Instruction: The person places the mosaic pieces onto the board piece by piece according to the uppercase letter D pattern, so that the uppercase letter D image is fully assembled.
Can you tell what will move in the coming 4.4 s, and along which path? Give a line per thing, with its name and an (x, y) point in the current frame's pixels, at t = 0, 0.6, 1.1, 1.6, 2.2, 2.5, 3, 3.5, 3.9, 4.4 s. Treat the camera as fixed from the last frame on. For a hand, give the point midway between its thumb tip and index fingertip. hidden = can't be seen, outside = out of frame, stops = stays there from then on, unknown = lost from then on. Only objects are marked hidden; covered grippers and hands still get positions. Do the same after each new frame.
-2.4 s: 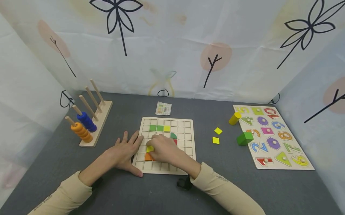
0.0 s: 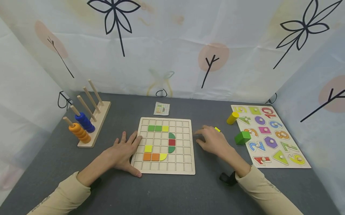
yellow square mosaic tile: hidden (214, 140) (213, 140) (210, 141) (199, 140) (191, 139) (174, 138) (159, 139) (153, 140) (149, 141)
right hand: (195, 139) (209, 141) (210, 142) (207, 142) (197, 141) (189, 140) (171, 140) (155, 141) (149, 142) (147, 142)

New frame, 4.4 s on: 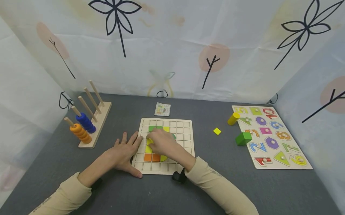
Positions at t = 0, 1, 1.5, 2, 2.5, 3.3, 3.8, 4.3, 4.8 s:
yellow square mosaic tile: (217, 131) (217, 131) (217, 131) (217, 131) (216, 131) (217, 131) (213, 131) (199, 128) (182, 128)
right hand: (147, 143) (149, 142) (163, 133) (195, 129) (211, 131) (214, 132) (211, 131) (198, 129) (180, 129)

